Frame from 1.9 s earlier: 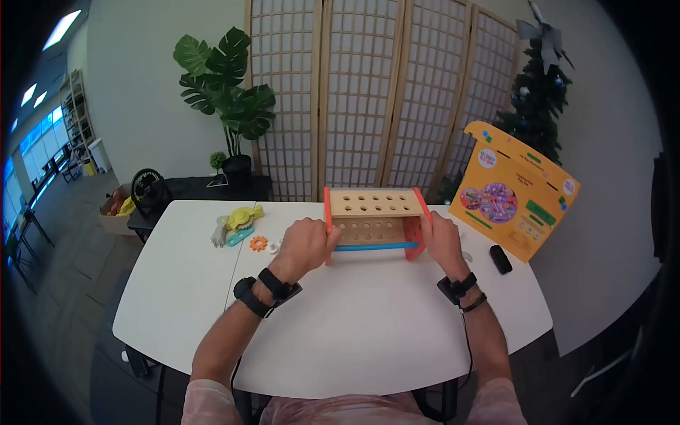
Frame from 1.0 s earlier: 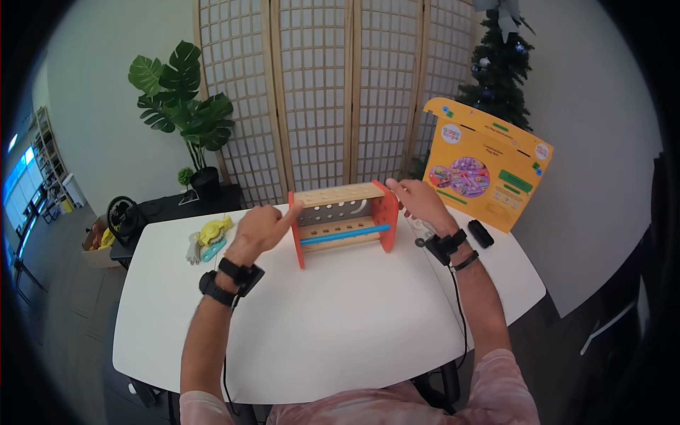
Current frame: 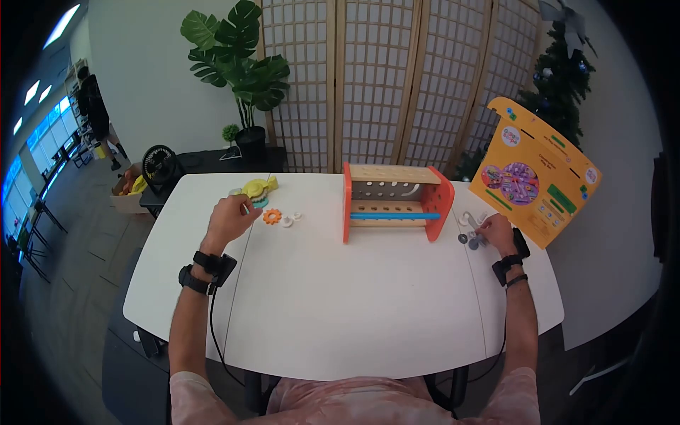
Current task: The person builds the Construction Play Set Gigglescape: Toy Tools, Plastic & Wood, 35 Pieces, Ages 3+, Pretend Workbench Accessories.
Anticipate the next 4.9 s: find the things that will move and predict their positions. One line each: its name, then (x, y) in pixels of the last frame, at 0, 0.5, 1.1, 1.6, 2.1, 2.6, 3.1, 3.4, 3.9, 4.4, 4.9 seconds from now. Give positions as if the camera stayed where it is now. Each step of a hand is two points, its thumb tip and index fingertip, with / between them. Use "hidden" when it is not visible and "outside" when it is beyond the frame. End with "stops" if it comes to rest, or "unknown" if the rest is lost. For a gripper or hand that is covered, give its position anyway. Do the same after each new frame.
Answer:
light gray toy wrench: (472, 223) (499, 219) (471, 228) (416, 242) (401, 241) (390, 244) (382, 243) (365, 264) (372, 265) (374, 246) (367, 228)
white plastic nut: (287, 222) (297, 218) (311, 213) (343, 229) (360, 239) (359, 231) (359, 225) (351, 235) (362, 241) (366, 228) (361, 207)
white plastic bolt: (297, 217) (297, 217) (297, 217) (297, 217) (297, 217) (297, 217) (297, 217) (297, 217) (297, 217) (320, 210) (336, 205)
left hand: (260, 211)/(248, 216) (294, 218)/(295, 209) (315, 216)/(311, 205) (338, 227)/(345, 218) (351, 236)/(362, 228) (348, 227)/(352, 229) (345, 222)/(354, 222) (344, 226)/(342, 231) (301, 207)/(297, 205) (310, 230)/(304, 224) (338, 210)/(336, 206)
right hand: (477, 233)/(485, 231) (497, 229)/(502, 231) (471, 231)/(466, 232) (420, 247)/(419, 237) (407, 252)/(414, 248) (398, 261)/(400, 250) (392, 262)/(386, 240) (375, 281)/(362, 263) (384, 275)/(372, 266) (383, 254)/(374, 247) (373, 232)/(366, 229)

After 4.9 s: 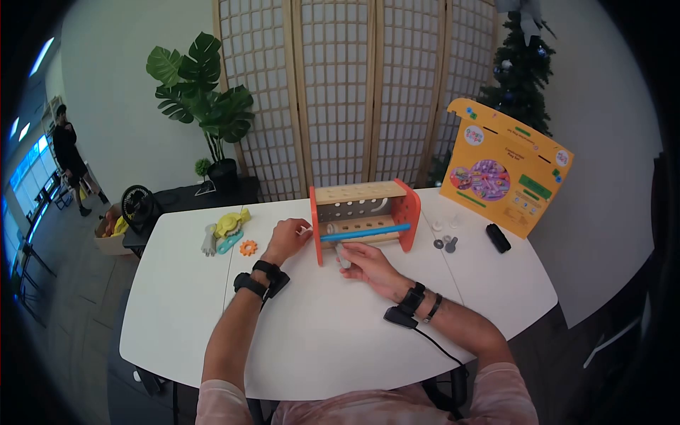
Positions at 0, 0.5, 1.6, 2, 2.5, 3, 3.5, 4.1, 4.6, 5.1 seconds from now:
light gray toy wrench: (339, 249) (338, 245) (327, 243) stops
left hand: (311, 234)/(309, 230) (309, 232)/(310, 218) (309, 230)/(309, 214) (306, 225)/(306, 213) (308, 226)/(311, 223) (308, 226)/(310, 220) (308, 227)/(308, 218) (309, 223)/(306, 208) (308, 227)/(305, 216) (309, 225)/(302, 217)
right hand: (345, 251)/(338, 249) (342, 246)/(337, 247) (328, 244)/(323, 241) stops

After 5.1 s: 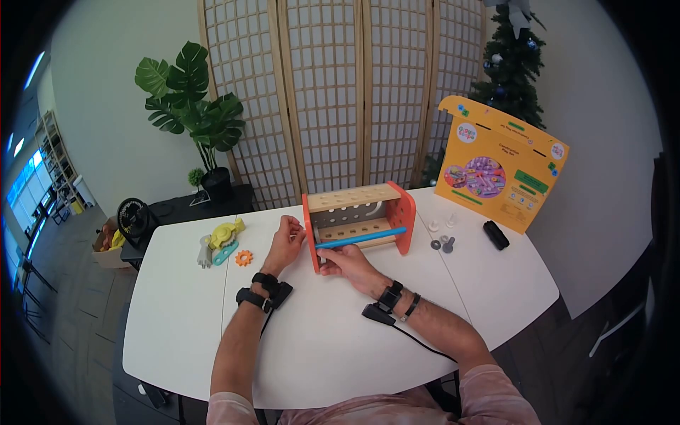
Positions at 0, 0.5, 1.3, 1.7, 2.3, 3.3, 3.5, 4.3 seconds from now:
wooden toy workbench with red sides: (357, 221) (354, 222) (343, 231) stops
light gray toy wrench: (320, 251) (317, 253) (328, 300) (333, 290) (319, 282) (326, 284) (328, 288) (330, 291)
dark gray plastic nut: (435, 244) (435, 244) (435, 244) (435, 244) (435, 244) (435, 244) (435, 244) (429, 230)
left hand: (305, 231)/(297, 224) (302, 234)/(301, 217) (272, 230)/(271, 224) (318, 300)/(321, 283) (328, 296)/(332, 281) (328, 302)/(322, 289) (331, 305)/(324, 292) (328, 296)/(339, 292)
right hand: (321, 250)/(317, 251) (318, 255)/(314, 255) (349, 305)/(339, 304) (356, 304)/(340, 302) (415, 236)/(413, 234) (449, 225)/(447, 221) (441, 240)/(436, 233) (431, 237)/(427, 231)

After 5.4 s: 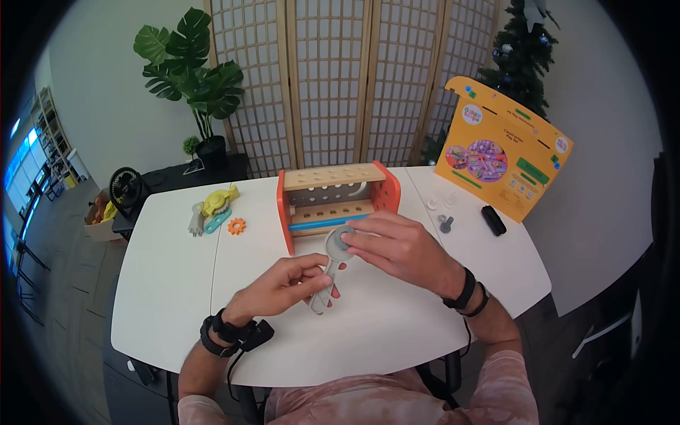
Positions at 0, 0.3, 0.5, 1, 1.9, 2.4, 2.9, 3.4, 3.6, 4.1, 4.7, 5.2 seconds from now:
wooden toy workbench with red sides: (338, 202) (338, 202) (338, 202) (338, 202) (338, 202) (338, 202) (338, 202) (338, 202) (338, 202) (337, 202) (327, 213) (327, 213)
light gray toy wrench: (330, 272) (331, 271) (333, 273) (336, 274) (340, 277) (342, 279) (342, 276) (340, 273) (341, 272) (335, 256) (335, 249) (337, 246)
dark gray plastic nut: (343, 239) (343, 239) (345, 242) (349, 243) (353, 247) (353, 250) (352, 247) (350, 243) (349, 241) (337, 224) (336, 220) (337, 218)
left hand: (326, 280)/(339, 272) (328, 281)/(339, 276) (329, 281)/(339, 276) (331, 283)/(344, 275) (336, 286)/(347, 279) (339, 288)/(349, 284) (338, 286)/(349, 280) (339, 284)/(348, 277) (339, 280)/(348, 275) (334, 268)/(345, 251) (336, 263)/(344, 245) (338, 258)/(347, 242)
right hand: (358, 255)/(349, 239) (357, 255)/(349, 238) (356, 257)/(349, 232) (356, 258)/(349, 228) (352, 261)/(356, 236) (352, 264)/(359, 242) (354, 263)/(355, 236) (378, 223)/(369, 212) (392, 193)/(388, 171) (387, 204)/(388, 183) (396, 205)/(398, 187) (451, 229)/(448, 228)

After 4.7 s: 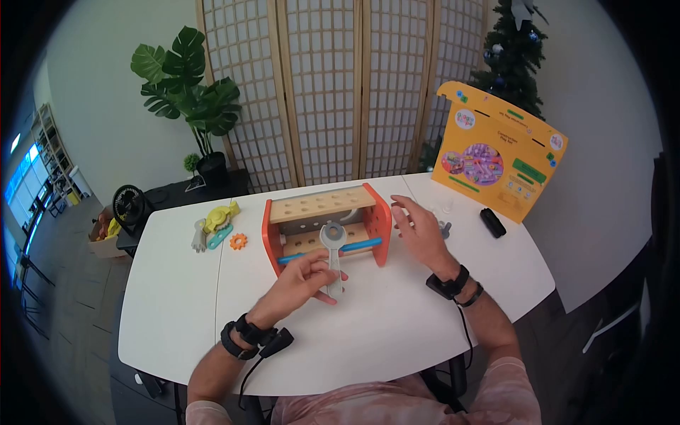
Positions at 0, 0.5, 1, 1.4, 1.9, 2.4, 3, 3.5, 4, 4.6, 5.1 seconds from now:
light gray toy wrench: (334, 260) (335, 257) (340, 249) (344, 240) (344, 236) (343, 236) (343, 230) (343, 227) stops
dark gray plastic nut: (334, 232) (334, 230) (337, 223) (339, 216) hidden hidden hidden hidden hidden hidden hidden
dark gray plastic bolt: (445, 229) (441, 218) (438, 208) (408, 173) (337, 177) (327, 187) stops
left hand: (335, 274)/(343, 255) (337, 269)/(345, 253) (340, 261)/(348, 247) (345, 250)/(351, 240) (345, 244)/(346, 233) (343, 242)/(349, 234) (344, 234)/(350, 230) (342, 228)/(347, 225) stops
right hand: (392, 215)/(393, 197) (450, 235)/(447, 233) (438, 212)/(433, 202) (407, 181)/(408, 170) (338, 177)/(344, 165) (334, 190)/(337, 177) (334, 192)/(337, 180) (333, 188)/(335, 182) (327, 189)/(333, 182) (324, 186)/(342, 187) (329, 186)/(343, 183)

